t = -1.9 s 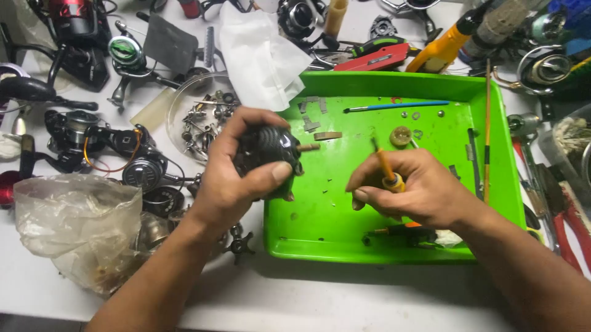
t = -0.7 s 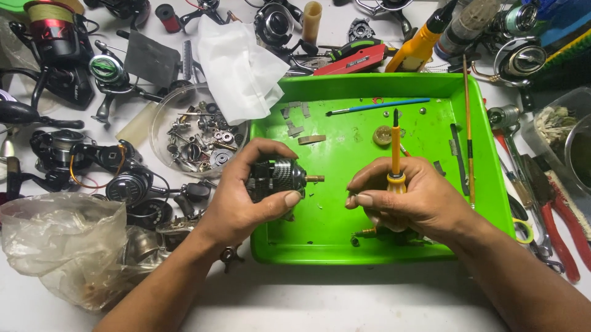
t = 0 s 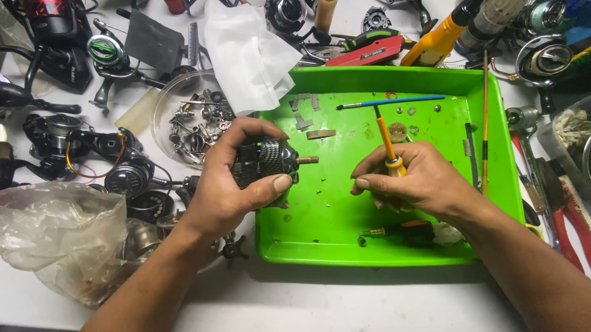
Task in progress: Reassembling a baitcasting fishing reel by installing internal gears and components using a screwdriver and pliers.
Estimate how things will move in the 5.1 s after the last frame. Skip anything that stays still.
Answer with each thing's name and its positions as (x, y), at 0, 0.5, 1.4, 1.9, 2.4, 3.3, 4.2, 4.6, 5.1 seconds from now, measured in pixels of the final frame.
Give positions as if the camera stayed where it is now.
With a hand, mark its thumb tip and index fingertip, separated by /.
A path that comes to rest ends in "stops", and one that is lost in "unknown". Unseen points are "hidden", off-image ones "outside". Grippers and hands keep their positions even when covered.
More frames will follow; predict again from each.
black baitcasting reel body: (268, 163) (269, 162) (255, 157) (245, 155) (244, 154) (243, 153) (239, 154) (238, 150) (260, 165)
yellow-handled screwdriver: (393, 161) (426, 187) (360, 168) (337, 171) (335, 178) (367, 174) (350, 171) (337, 182) (367, 179)
left hand: (287, 179)/(279, 140) (289, 180)/(281, 139) (275, 172)/(268, 132) (263, 173)/(256, 128) (261, 172)/(253, 127) (262, 169)/(253, 127) (258, 169)/(250, 125) (256, 163)/(250, 123) (253, 154)/(273, 130)
right hand: (357, 184)/(355, 181) (395, 227)/(383, 221) (349, 183)/(342, 176) (332, 183)/(332, 177) (329, 188)/(331, 182) (344, 191)/(342, 189) (345, 186)/(339, 178) (328, 198)/(322, 183) (336, 195)/(338, 189)

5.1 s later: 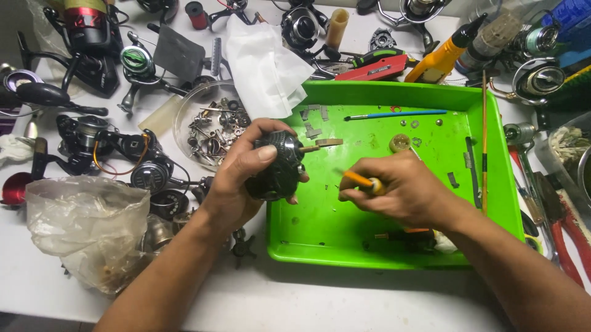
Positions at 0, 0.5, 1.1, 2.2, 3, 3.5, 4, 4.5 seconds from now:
black baitcasting reel body: (275, 166) (307, 177) (305, 176) (316, 194) (319, 197) (304, 174) (304, 177) (307, 180)
yellow-handled screwdriver: (372, 184) (382, 190) (381, 203) (378, 235) (383, 236) (360, 219) (367, 233) (364, 232)
tiny dark screw: (328, 197) (331, 198) (332, 180) hidden hidden hidden hidden hidden
left hand: (271, 155)/(287, 135) (320, 199)/(306, 142) (323, 195)/(297, 146) (307, 210)/(330, 164) (314, 212)/(336, 171) (302, 188)/(306, 146) (307, 190)/(308, 151) (304, 191)/(313, 153)
right hand: (342, 198)/(345, 193) (338, 197)/(337, 194) (336, 190)/(339, 180) (340, 216)/(330, 207) (351, 222)/(332, 208) (334, 203)/(318, 177) (342, 207)/(330, 185) (343, 206)/(327, 188)

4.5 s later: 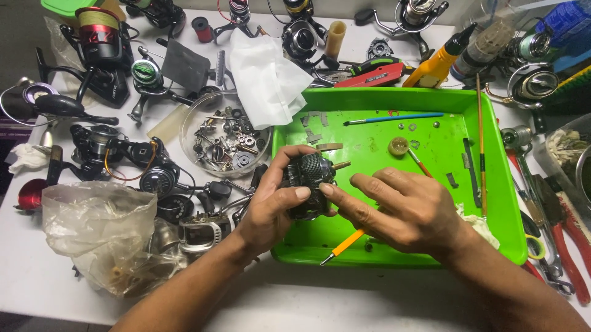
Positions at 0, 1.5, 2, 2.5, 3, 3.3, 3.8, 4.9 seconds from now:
black baitcasting reel body: (307, 183) (300, 183) (300, 183) (301, 183) (303, 182) (309, 184) (319, 193) (318, 192)
yellow-handled screwdriver: (362, 231) (362, 222) (376, 191) (375, 191) (385, 197) (388, 199) (395, 207) (393, 201)
left hand: (304, 192)/(313, 156) (301, 193)/(307, 159) (303, 196)/(308, 159) (305, 195)/(309, 160) (311, 198)/(312, 158) (320, 199)/(320, 160) (328, 217)/(330, 172) (328, 215)/(331, 171)
right hand: (342, 207)/(326, 189) (344, 209)/(326, 183) (388, 205)/(367, 186) (386, 197)/(361, 182) (395, 217)/(402, 196) (390, 208)/(384, 196) (393, 232)/(382, 183) (387, 212)/(396, 194)

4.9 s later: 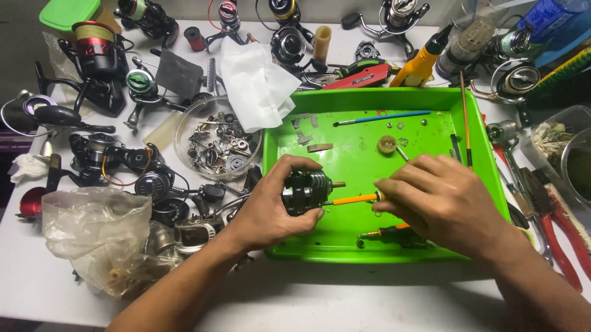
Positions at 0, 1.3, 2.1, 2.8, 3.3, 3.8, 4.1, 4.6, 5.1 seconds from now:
black baitcasting reel body: (306, 191) (315, 207) (303, 192) (300, 187) (300, 190) (301, 188) (298, 187) (302, 193) (304, 192)
yellow-handled screwdriver: (379, 196) (383, 229) (373, 221) (372, 199) (370, 214) (369, 217) (370, 204) (371, 221) (376, 219)
left hand: (317, 212)/(318, 170) (320, 230)/(329, 187) (312, 218)/(315, 175) (314, 209)/(312, 171) (310, 212)/(311, 172) (311, 210)/(312, 169) (310, 209)/(308, 171) (312, 216)/(313, 174) (315, 216)/(315, 173)
right hand: (373, 208)/(382, 190) (379, 247)/(382, 221) (371, 241)/(382, 226) (370, 210)/(373, 191) (374, 235)/(384, 210) (369, 220)/(355, 212) (367, 211)/(374, 196) (368, 235)/(366, 221) (370, 232)/(368, 222)

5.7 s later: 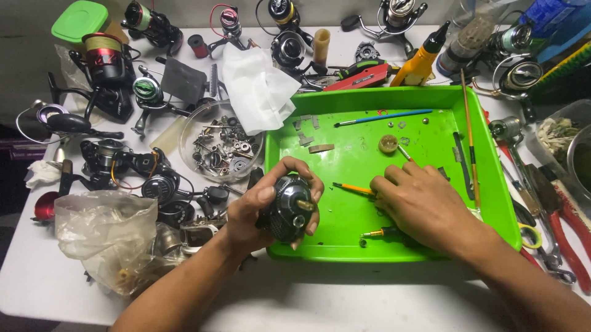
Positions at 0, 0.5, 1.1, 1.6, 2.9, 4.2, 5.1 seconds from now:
black baitcasting reel body: (291, 208) (288, 225) (290, 228) (294, 205) (309, 212) (312, 240) (309, 211)
small metal sleeve bearing: (363, 243) (363, 243) (363, 243) hidden (360, 217) (377, 193) (357, 211)
left hand: (271, 195)/(304, 178) (267, 218)/(315, 195) (269, 236)/(316, 204) (286, 194)/(313, 176) (320, 214)/(326, 190) (316, 264)/(354, 204) (322, 220)/(321, 183)
right hand: (377, 202)/(380, 191) (377, 200)/(378, 193) (374, 204)/(377, 195) (378, 241)/(365, 237) (363, 223)/(361, 209) (379, 201)/(385, 186) (360, 218)/(363, 202)

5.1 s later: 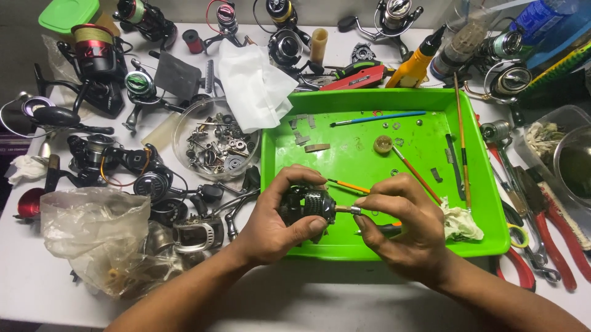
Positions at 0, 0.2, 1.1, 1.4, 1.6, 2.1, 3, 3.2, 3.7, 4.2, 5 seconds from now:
black baitcasting reel body: (307, 209) (309, 210) (314, 215) (315, 215) (315, 214) (315, 220) (305, 219) (304, 218) (305, 220) (302, 221) (303, 211)
small metal sleeve bearing: (356, 210) (352, 214) (346, 218) (345, 218) (345, 216) hidden hidden hidden hidden (313, 232) (314, 222)
left hand: (321, 219)/(320, 182) (324, 223)/(323, 186) (333, 234)/(329, 194) (331, 231)/(329, 193) (333, 230)/(328, 194) (323, 229)/(329, 197) (295, 214)/(314, 189) (295, 214)/(314, 189) (300, 217)/(317, 191) (283, 209)/(313, 193) (281, 208)/(310, 183)
right hand: (358, 217)/(362, 200) (355, 216)/(356, 207) (351, 222)/(356, 212) (350, 221)/(355, 213) (349, 219)/(355, 211) (350, 222)/(349, 217) (337, 241)/(329, 219) (339, 242)/(329, 219) (337, 241)/(330, 220) (348, 240)/(341, 229) (385, 219)/(391, 207)

